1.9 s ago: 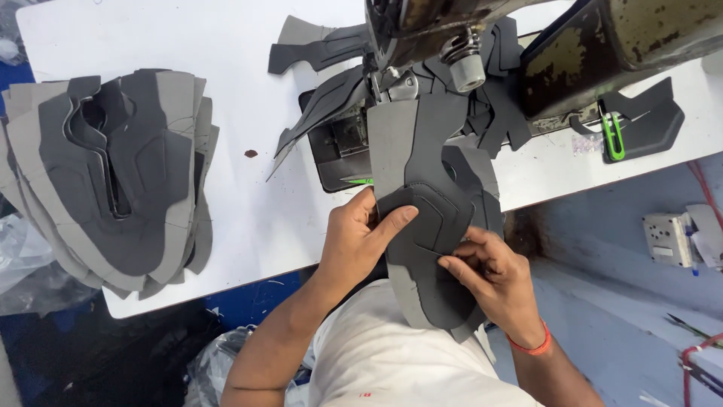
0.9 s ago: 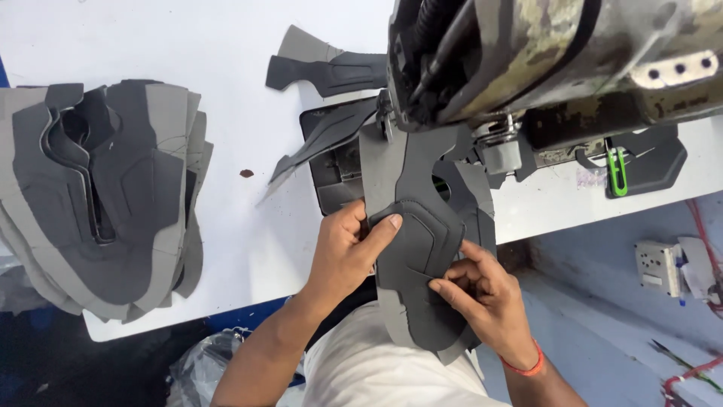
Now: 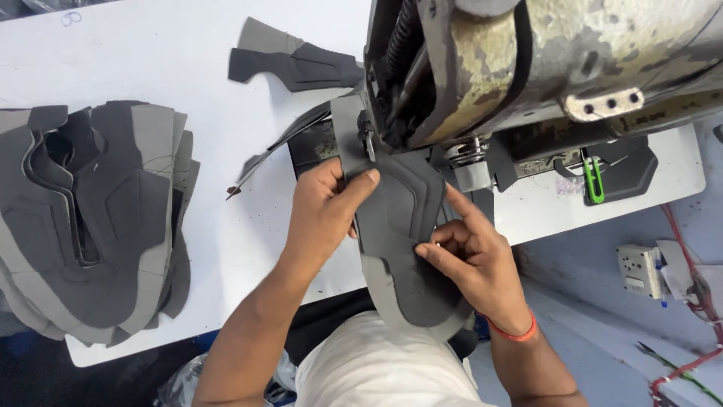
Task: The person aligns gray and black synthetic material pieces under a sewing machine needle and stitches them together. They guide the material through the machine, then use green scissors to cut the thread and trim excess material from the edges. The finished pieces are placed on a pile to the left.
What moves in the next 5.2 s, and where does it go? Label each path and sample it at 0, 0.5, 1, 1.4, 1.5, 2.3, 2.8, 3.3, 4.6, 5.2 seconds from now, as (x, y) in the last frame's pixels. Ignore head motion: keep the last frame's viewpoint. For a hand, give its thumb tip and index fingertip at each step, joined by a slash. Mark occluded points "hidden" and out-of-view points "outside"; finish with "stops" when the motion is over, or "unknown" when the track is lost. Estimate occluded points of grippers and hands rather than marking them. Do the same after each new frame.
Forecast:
gray and black shoe upper: (407, 215) (407, 210) (410, 200) (407, 183) (405, 178) (397, 177) (373, 183) (359, 187) (355, 174) (371, 175)
left hand: (372, 174)/(372, 186) (369, 171)/(357, 172) (382, 182)/(343, 133) (380, 160)/(340, 120) (380, 181)/(330, 132) (363, 170)/(325, 122) (352, 142)/(373, 83) (367, 180)/(346, 124) (350, 158)/(348, 92) (354, 149)/(344, 94)
right hand: (425, 250)/(445, 187) (418, 238)/(443, 173) (428, 225)/(445, 166) (423, 194)/(434, 188) (421, 190)/(435, 182) (405, 175)/(421, 176) (385, 182)/(396, 197) (385, 178)/(395, 197) (407, 230)/(411, 236) (405, 214)/(391, 227)

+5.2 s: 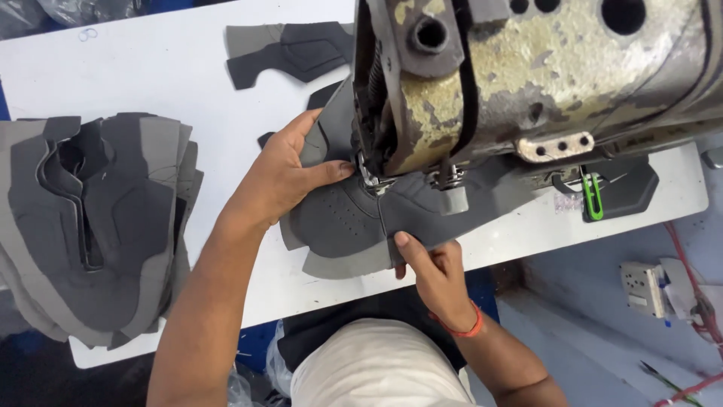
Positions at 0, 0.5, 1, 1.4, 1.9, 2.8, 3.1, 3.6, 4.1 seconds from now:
gray and black shoe upper: (373, 198) (369, 202) (375, 197) (369, 183) (371, 179) (387, 177) (388, 186) (383, 184) (380, 195)
gray and black shoe upper: (328, 62) (328, 62) (328, 62) (328, 62) (328, 62) (288, 93) (253, 153) (251, 113) (251, 113)
green scissors: (384, 224) (384, 224) (384, 224) (384, 224) (384, 224) (411, 268) (393, 285) (352, 291) (334, 277)
left hand: (356, 175)/(348, 118) (342, 169)/(340, 142) (351, 191)/(336, 148) (347, 178)/(323, 144) (353, 178)/(316, 143) (318, 145)/(324, 145) (292, 195)/(270, 187) (280, 267)/(262, 223) (281, 279)/(253, 223)
right hand: (406, 235)/(391, 247) (418, 238)/(405, 242) (415, 216)/(443, 170) (417, 189)/(435, 157) (446, 176)/(449, 147) (422, 286)/(431, 270) (424, 316)/(413, 310) (364, 346)/(382, 313) (342, 317)/(370, 297)

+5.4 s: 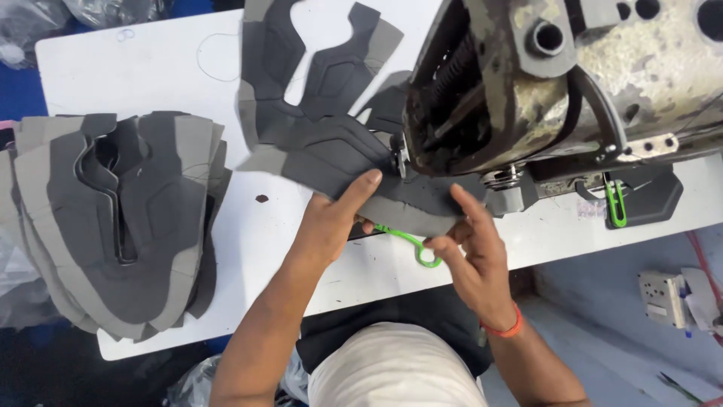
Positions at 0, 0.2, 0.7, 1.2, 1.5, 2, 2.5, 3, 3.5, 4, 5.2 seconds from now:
gray and black shoe upper: (378, 175) (373, 174) (374, 167) (355, 147) (356, 138) (353, 134) (352, 122) (355, 123) (348, 112) (334, 117) (334, 117)
small black material strip: hidden hidden hidden hidden hidden hidden hidden hidden hidden (503, 184) (371, 310)
left hand: (374, 172)/(378, 179) (376, 186)/(384, 193) (373, 178)/(383, 187) (376, 156)/(388, 169) (370, 144)/(374, 136) (370, 136)/(371, 125) (373, 126)/(368, 108) (390, 132)/(385, 115) (345, 134)/(355, 141) (373, 288)/(361, 287) (86, 245)/outside
right hand: (436, 242)/(456, 191) (444, 220)/(457, 178) (449, 192)/(454, 179) (458, 170)/(464, 177) (454, 157)/(456, 158) (453, 155)/(456, 156) (471, 153)/(474, 138) (462, 137)/(453, 115) (471, 194)/(467, 191) (516, 174)/(526, 157) (411, 326)/(400, 318)

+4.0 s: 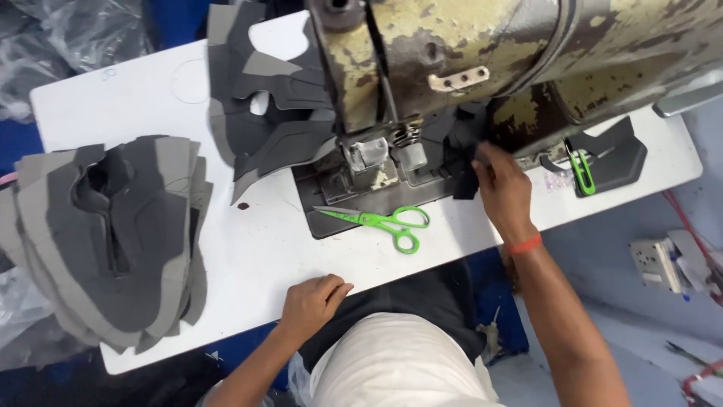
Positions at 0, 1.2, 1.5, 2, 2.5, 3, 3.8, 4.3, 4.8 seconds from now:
gray and black shoe upper: (115, 243) (101, 247) (170, 296) (389, 240) (374, 247) (367, 247) (369, 246) (363, 255) (357, 259)
small black material strip: (465, 175) (347, 307) (318, 336) (460, 250) (446, 245) hidden hidden hidden hidden
left hand: (350, 287)/(339, 288) (74, 260)/outside (113, 330)/(81, 308) (333, 288)/(332, 265) (343, 282)/(347, 260) (337, 287)/(345, 271) (354, 293)/(352, 275) (331, 293)/(334, 272) (334, 292)/(328, 277)
right hand: (476, 164)/(482, 147) (385, 320)/(374, 313) (338, 350)/(326, 335) (451, 266)/(443, 254) (454, 282)/(456, 261) (371, 307)/(359, 289) (368, 309)/(356, 291) (386, 289)/(375, 263) (384, 293)/(368, 265)

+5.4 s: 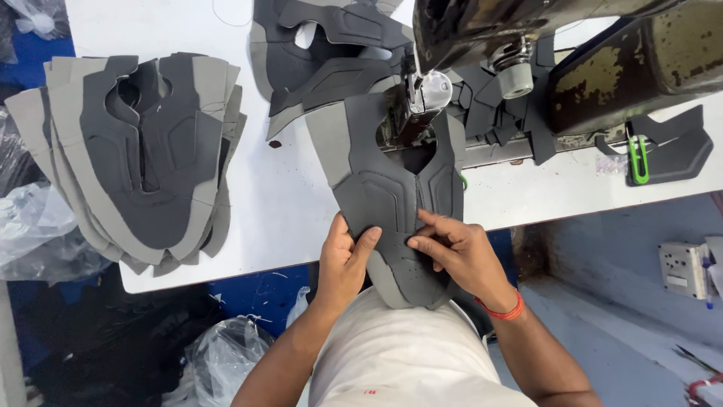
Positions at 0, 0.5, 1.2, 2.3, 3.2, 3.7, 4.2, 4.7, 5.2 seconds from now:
gray and black shoe upper: (401, 201) (405, 199) (423, 195) (425, 194) (424, 196) stops
left hand: (375, 230)/(372, 208) (365, 226)/(375, 231) (403, 241)/(403, 228) stops
right hand: (417, 242)/(416, 211) (416, 247)/(417, 218) (469, 237)/(481, 194) stops

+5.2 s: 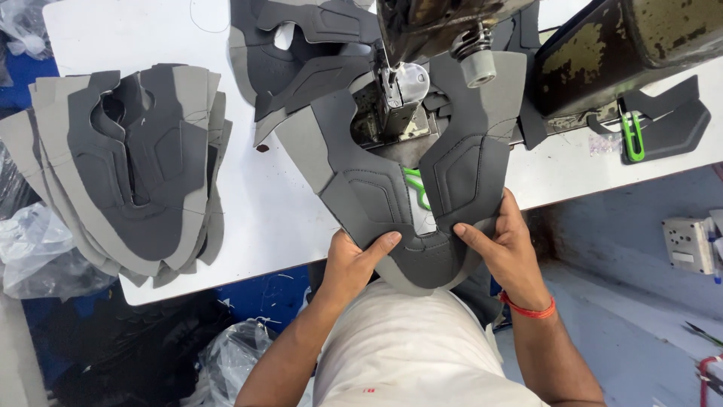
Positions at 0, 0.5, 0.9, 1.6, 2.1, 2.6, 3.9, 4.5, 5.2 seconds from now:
gray and black shoe upper: (412, 194) (406, 193) (409, 198) (414, 213) (443, 210) (440, 209) (430, 202) (426, 182) (416, 149)
left hand: (397, 235)/(395, 226) (402, 239)/(398, 225) (404, 247)/(402, 229) (418, 265)/(418, 250) (425, 230)/(411, 217) (418, 224)/(415, 210) (394, 181)/(396, 167) (392, 158)/(381, 155) (383, 111)/(377, 101)
right hand: (458, 227)/(472, 181) (473, 208)/(491, 180) (436, 233)/(435, 198) (443, 260)/(448, 236) (458, 266)/(465, 243) (457, 263)/(467, 227) (452, 257)/(460, 223) (448, 237)/(456, 205) (441, 193)/(454, 145)

